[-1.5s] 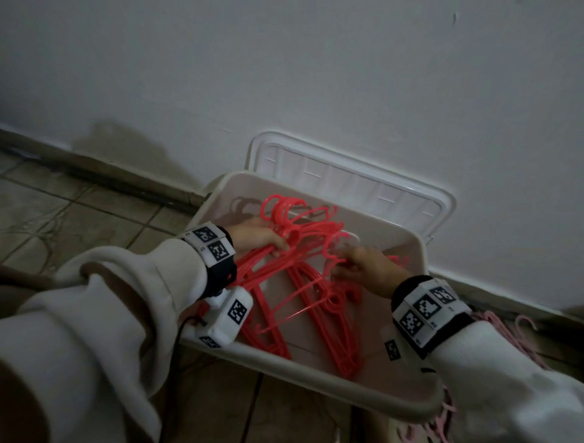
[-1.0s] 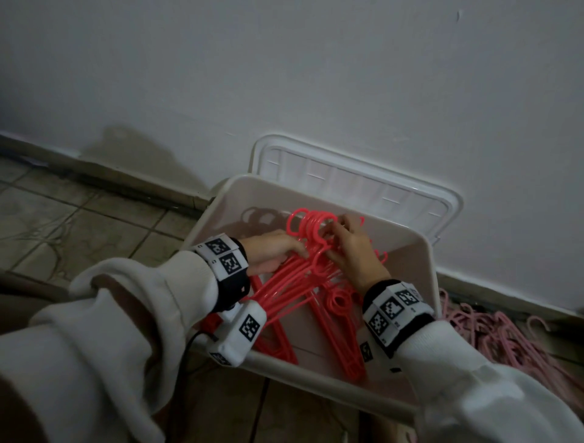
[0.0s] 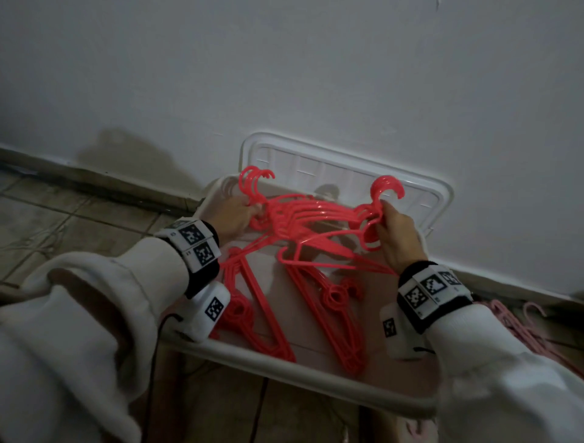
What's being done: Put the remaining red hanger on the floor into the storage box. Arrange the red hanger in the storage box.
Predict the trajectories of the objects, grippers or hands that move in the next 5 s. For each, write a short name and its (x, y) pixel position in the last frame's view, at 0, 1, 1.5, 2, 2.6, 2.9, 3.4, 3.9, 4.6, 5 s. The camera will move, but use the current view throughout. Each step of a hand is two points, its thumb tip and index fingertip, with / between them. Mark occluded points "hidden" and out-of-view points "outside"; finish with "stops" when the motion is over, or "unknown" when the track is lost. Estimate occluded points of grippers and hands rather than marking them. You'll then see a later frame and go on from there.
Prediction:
stack of red hangers: (260, 224) (275, 268) (269, 289) (264, 305) (254, 298) (253, 293) (273, 331) hidden hidden hidden
stack of red hangers: (347, 233) (334, 303) (322, 308) (310, 314) (317, 305) (318, 308) (318, 308) (318, 308) hidden hidden
left hand: (262, 206)/(265, 210) (269, 276)/(269, 273) unknown
right hand: (379, 220)/(373, 209) (354, 286)/(369, 281) unknown

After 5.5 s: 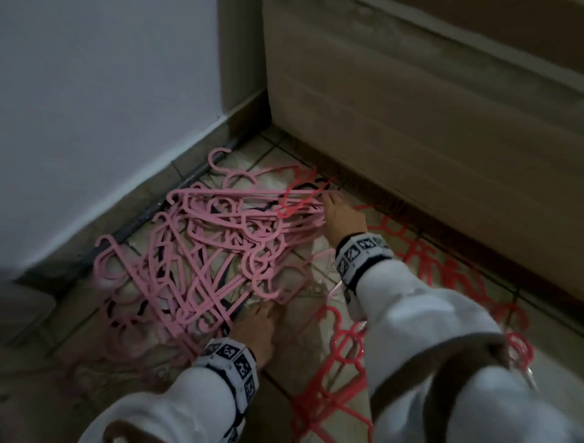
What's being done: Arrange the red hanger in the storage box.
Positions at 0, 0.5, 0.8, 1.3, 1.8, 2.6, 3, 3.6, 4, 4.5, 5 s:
tangled bunch of red hangers: (429, 279) (429, 279) (408, 322) (392, 316) (442, 367) (409, 374) (385, 353) (399, 339) (439, 314) (473, 181) hidden
red plastic hanger: (303, 195) (317, 183) (389, 246) hidden hidden hidden hidden hidden hidden hidden hidden
left hand: (268, 333)/(275, 299) (268, 328)/(280, 291) (277, 331)/(286, 289) (272, 333)/(282, 293) (282, 327)/(275, 287) (368, 421)/(331, 352) (379, 407)/(321, 353) (388, 389)/(355, 345) (416, 370)/(408, 358) (370, 291)/(323, 295) unknown
right hand: (320, 223)/(318, 195) (306, 204)/(319, 204) (398, 284)/(384, 272) (385, 247)/(388, 233) (420, 334)/(427, 300) (438, 397)/(485, 394) (392, 397)/(415, 386) (409, 397)/(411, 377) (447, 368)/(462, 348) (457, 298)/(511, 265) unknown

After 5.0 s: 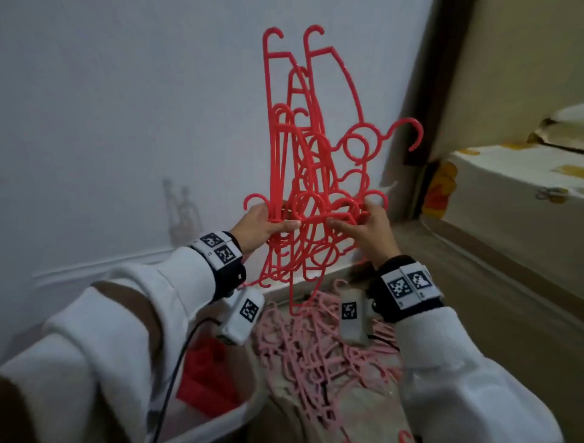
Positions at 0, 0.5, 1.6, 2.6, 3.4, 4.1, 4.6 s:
tangled bunch of red hangers: (315, 183) (157, 260) (150, 398) (156, 395) (139, 389) (114, 399) (114, 399)
small bunch of red hangers: hidden hidden hidden hidden hidden (126, 338) (139, 330)
left hand: (299, 224)/(297, 220) (156, 304)/(155, 302) (68, 360)/(76, 357) (124, 371)/(135, 366) (127, 377)/(125, 366) (130, 359)/(132, 364) (142, 355)/(148, 350)
right hand: (324, 220)/(331, 205) (176, 294)/(188, 277) (176, 359)/(182, 353) (185, 402)/(188, 387) (153, 356)/(162, 350) (123, 327)/(124, 324) (117, 326)/(120, 328)

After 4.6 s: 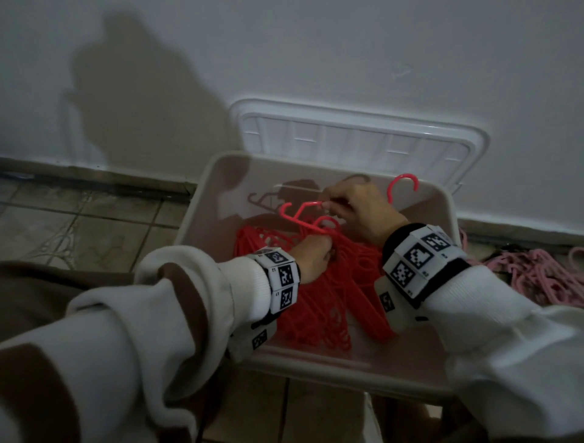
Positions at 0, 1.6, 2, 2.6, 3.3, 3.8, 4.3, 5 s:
small bunch of red hangers: (342, 219) (326, 217) (325, 219) (326, 222) (342, 183) (326, 193) (317, 201) (277, 209)
left hand: (330, 243)/(333, 237) (297, 241)/(304, 245) unknown
right hand: (321, 204)/(321, 206) (339, 217)/(343, 211) (340, 217)/(338, 212) (331, 220)/(335, 215) (345, 174)/(352, 166) (363, 185)/(354, 187) (377, 169)/(369, 180) (321, 240)/(330, 243)

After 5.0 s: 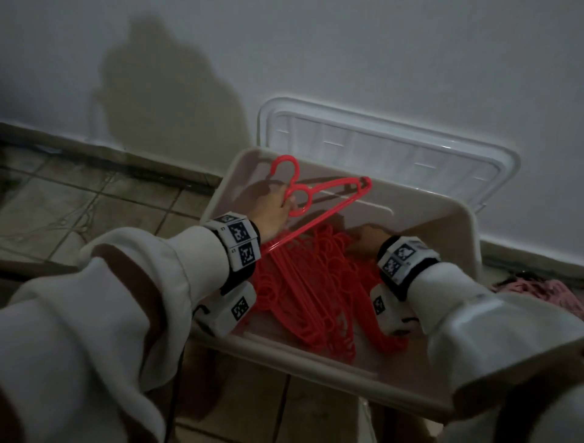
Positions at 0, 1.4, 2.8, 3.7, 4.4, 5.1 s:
small bunch of red hangers: (299, 208) (309, 212) (305, 232) (298, 213) (307, 207) (321, 246)
red plastic hanger: hidden hidden hidden (339, 255) (391, 262) (346, 251)
left hand: (295, 192)/(296, 195) (305, 207)/(305, 225) (299, 207)/(298, 220) (290, 190)/(292, 197) (300, 185)/(300, 196) (322, 232)/(324, 248)
right hand: (337, 244)/(344, 249) (357, 210)/(353, 212) (337, 290)/(339, 278) (344, 258)/(351, 261) (380, 244)/(380, 247) (340, 214)/(349, 214)

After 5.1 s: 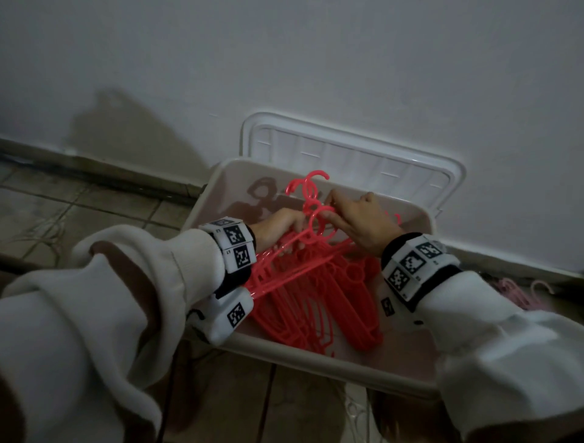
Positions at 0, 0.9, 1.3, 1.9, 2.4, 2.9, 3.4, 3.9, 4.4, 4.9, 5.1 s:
small bunch of red hangers: (301, 242) (279, 230) (285, 229) (268, 229) (279, 225) (275, 222) (290, 222) (285, 219) (294, 231) (296, 235) (314, 246)
red plastic hanger: (324, 247) (351, 246) (298, 233) hidden hidden hidden hidden hidden hidden hidden hidden
red plastic hanger: hidden hidden hidden hidden (310, 273) (333, 238) (339, 256) (359, 272) (311, 254) hidden hidden
left hand: (303, 229)/(305, 243) (278, 233)/(280, 240) (290, 257)/(294, 239) (272, 225)/(275, 226) (277, 221)/(281, 220) (282, 218)/(276, 224) (288, 225)/(296, 219) (290, 211)/(288, 216) (303, 234)/(308, 225) (282, 252)/(299, 238) (293, 254)/(315, 244)
right hand: (318, 213)/(325, 214) (347, 251)/(350, 256) (292, 233)/(289, 241) (308, 290)/(311, 282) (300, 280)/(306, 275) (338, 232)/(341, 234) (338, 253)/(339, 258) (357, 260)/(360, 271) (318, 242)/(320, 245) (337, 235)/(334, 218) (337, 244)/(336, 212)

